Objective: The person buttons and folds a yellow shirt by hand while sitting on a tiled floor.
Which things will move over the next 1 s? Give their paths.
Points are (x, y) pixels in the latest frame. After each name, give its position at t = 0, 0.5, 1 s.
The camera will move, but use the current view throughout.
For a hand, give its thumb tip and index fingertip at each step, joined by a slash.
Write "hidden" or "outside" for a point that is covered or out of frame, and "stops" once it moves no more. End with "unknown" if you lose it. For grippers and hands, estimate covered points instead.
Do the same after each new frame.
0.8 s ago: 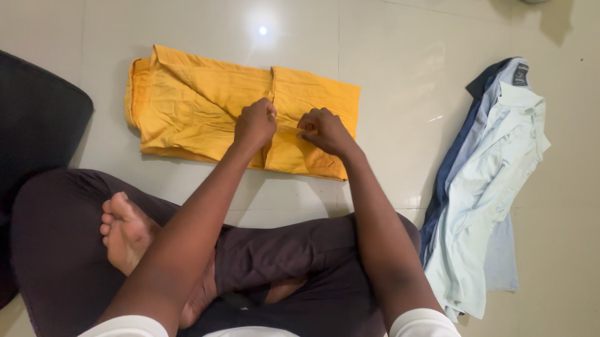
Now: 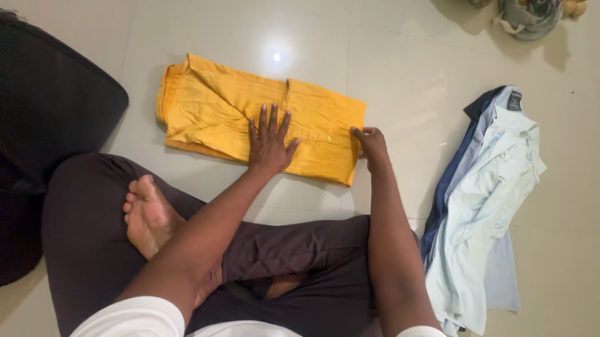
yellow shirt: (262, 119) (313, 131) (330, 132)
left hand: (299, 139)/(288, 109) (316, 142)/(311, 122) (304, 115)/(318, 123)
right hand: (352, 127)/(360, 131) (403, 143)/(404, 144) (366, 110)/(372, 110)

